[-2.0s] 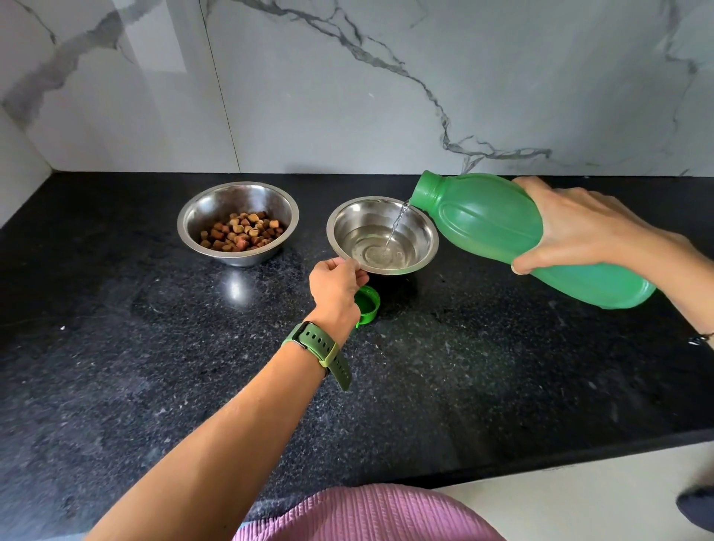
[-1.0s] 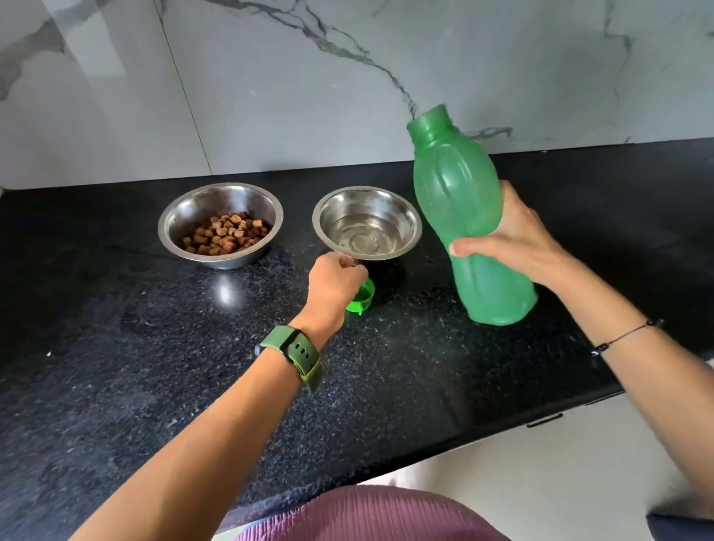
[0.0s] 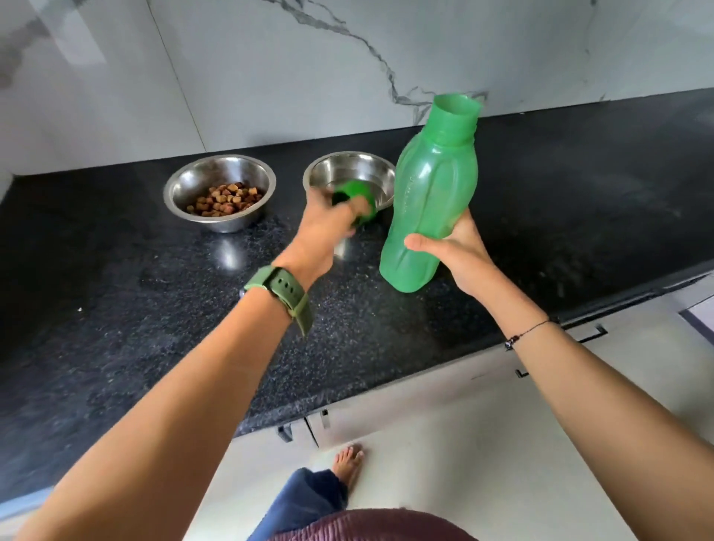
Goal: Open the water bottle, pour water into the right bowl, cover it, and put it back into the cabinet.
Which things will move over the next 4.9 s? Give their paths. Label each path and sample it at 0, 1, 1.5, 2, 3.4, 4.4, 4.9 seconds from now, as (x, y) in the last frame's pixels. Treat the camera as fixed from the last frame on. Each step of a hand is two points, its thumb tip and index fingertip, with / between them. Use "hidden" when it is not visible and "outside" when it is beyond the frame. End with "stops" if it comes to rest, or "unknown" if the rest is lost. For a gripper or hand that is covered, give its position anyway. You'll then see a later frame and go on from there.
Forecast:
green plastic water bottle: (431, 199) (432, 206) (426, 208) (420, 213) (425, 222) (421, 217) (431, 227)
green bottle cap: (355, 200) (461, 101) (452, 114) (450, 117) (443, 122) stops
left hand: (370, 205)/(343, 191) (486, 121)/(462, 74) (459, 139)/(443, 84) (433, 86)/(456, 105) (478, 134)/(416, 87) (425, 118)/(408, 115) (480, 136)/(431, 111)
right hand: (404, 245)/(424, 199) (406, 248)/(415, 205) (407, 251)/(415, 207) (404, 254)/(410, 212) stops

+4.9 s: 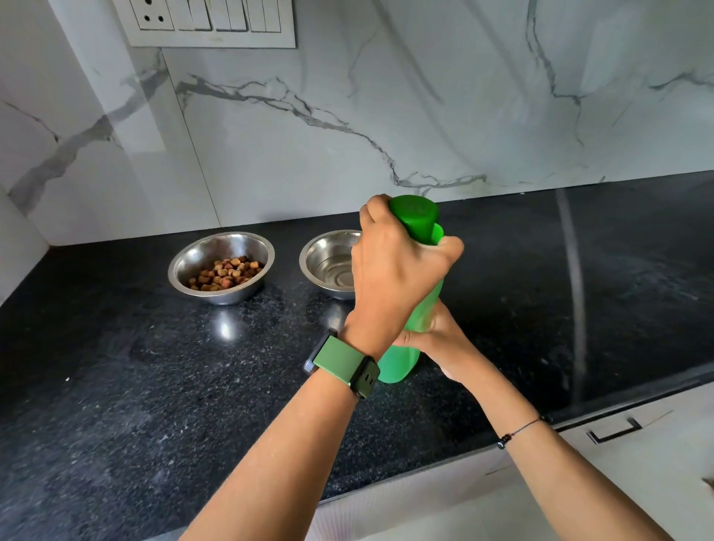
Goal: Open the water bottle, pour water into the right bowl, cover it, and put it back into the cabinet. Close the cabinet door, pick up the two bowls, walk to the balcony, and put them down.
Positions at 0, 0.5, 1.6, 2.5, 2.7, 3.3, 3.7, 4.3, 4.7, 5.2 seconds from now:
green plastic water bottle: (413, 310) (399, 297) hidden outside outside outside outside hidden hidden hidden
green bottle cap: (414, 218) (409, 220) hidden outside outside outside outside hidden hidden hidden
left hand: (447, 231)/(401, 208) (439, 306)/(381, 255) unknown

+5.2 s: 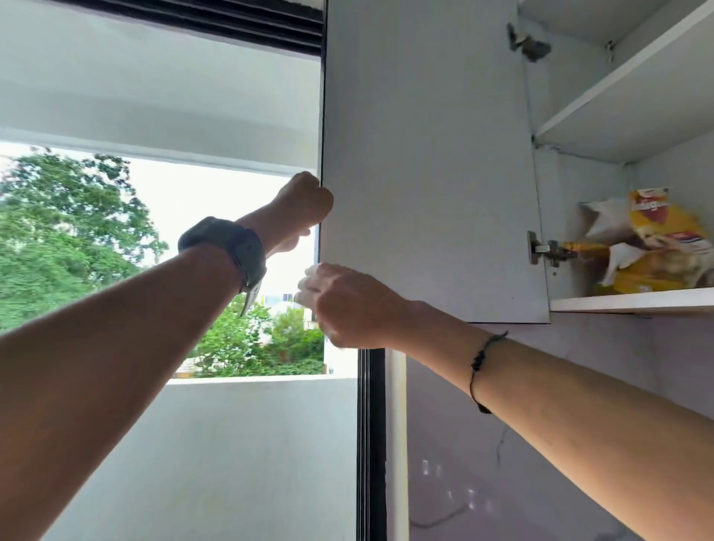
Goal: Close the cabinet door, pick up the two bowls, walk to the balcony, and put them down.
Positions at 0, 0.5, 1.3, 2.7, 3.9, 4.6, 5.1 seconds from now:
cabinet door with WS 19 label: (430, 156) (455, 143) (698, 93) (695, 138) stops
left hand: (321, 199)/(335, 202) (398, 148)/(383, 139) outside unknown
right hand: (325, 303)/(303, 291) (380, 311)/(380, 295) outside unknown

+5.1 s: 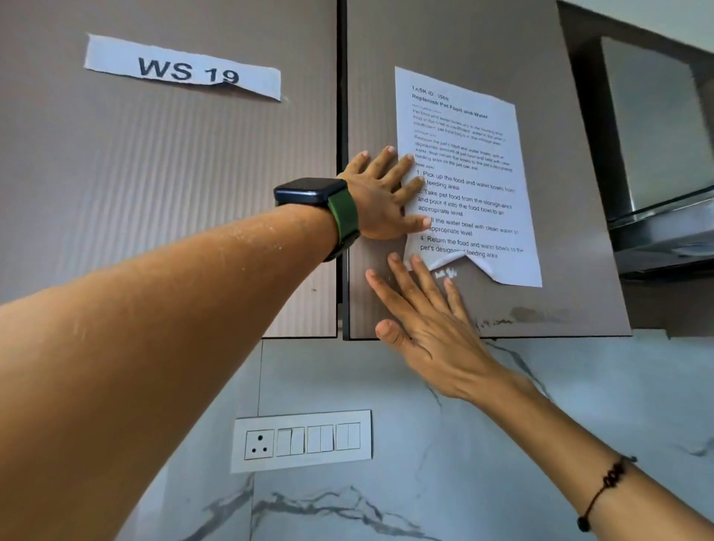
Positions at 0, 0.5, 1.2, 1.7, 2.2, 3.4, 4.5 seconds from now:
cabinet door with instruction sheet: (474, 167) (478, 201) hidden hidden hidden hidden hidden
left hand: (428, 218)/(422, 169) (426, 234)/(414, 180) outside outside outside unknown
right hand: (384, 323)/(371, 264) (382, 337)/(369, 284) outside outside outside unknown

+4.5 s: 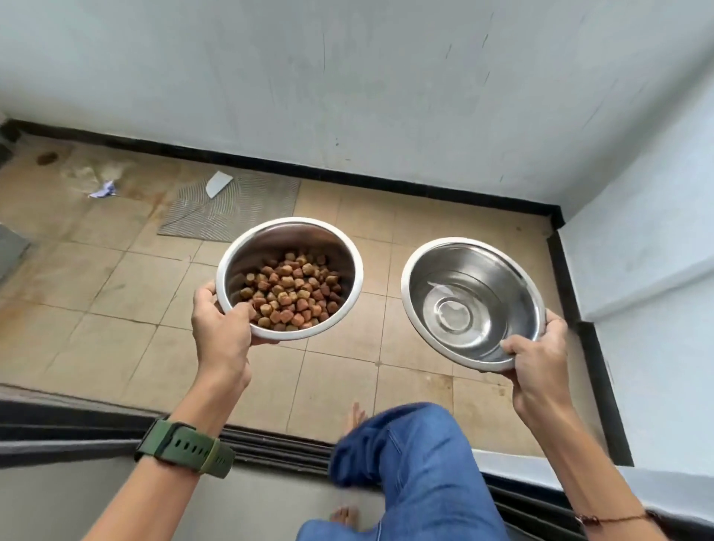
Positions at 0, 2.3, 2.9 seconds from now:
steel bowl of pet food: (290, 279) (322, 239) (322, 239)
steel bowl of water: (473, 303) (373, 236) (372, 236)
left hand: (249, 308)/(233, 277) (324, 286)/(323, 283) (325, 276)/(323, 285)
right hand: (501, 347)/(522, 306) (381, 249)/(384, 245) (387, 241)/(393, 248)

